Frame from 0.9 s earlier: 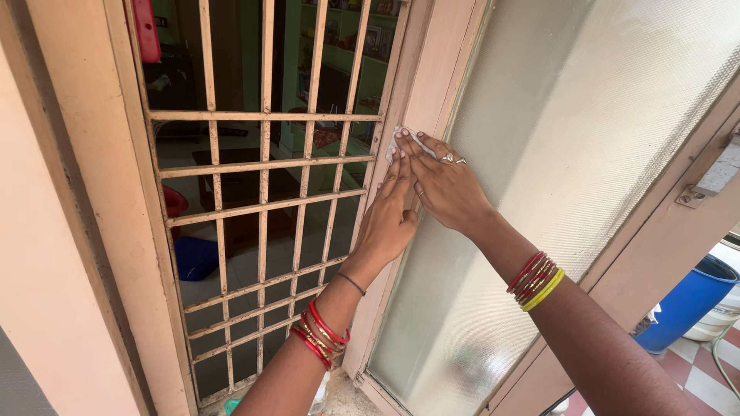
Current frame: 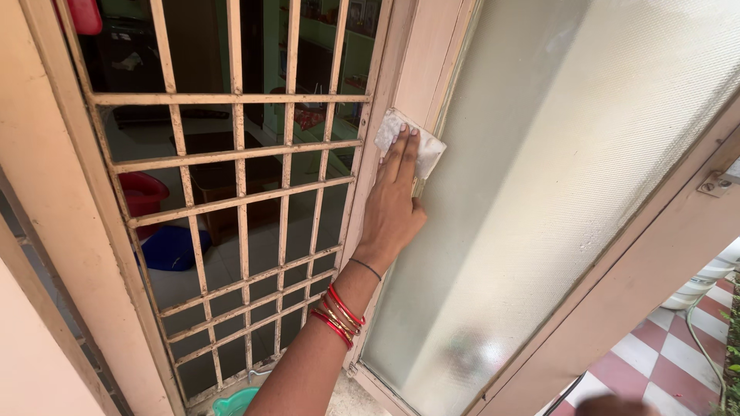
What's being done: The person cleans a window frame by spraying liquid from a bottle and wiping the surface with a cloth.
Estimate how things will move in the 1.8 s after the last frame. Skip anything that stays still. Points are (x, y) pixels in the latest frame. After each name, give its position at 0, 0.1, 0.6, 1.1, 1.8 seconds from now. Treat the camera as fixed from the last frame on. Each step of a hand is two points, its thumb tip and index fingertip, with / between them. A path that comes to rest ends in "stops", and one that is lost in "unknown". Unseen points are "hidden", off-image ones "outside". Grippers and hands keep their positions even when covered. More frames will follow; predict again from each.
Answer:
white wiping cloth: (409, 143) (401, 160) (389, 183) (386, 186) (375, 195)
left hand: (402, 202)/(413, 133) (397, 214)/(403, 148) (387, 235)/(395, 169) (383, 237)/(389, 185) (341, 246)/(348, 216)
right hand: (505, 342)/(508, 319) (475, 341)/(476, 322) (394, 383)/(394, 371) (392, 233)/(389, 193) (379, 212)/(376, 193)

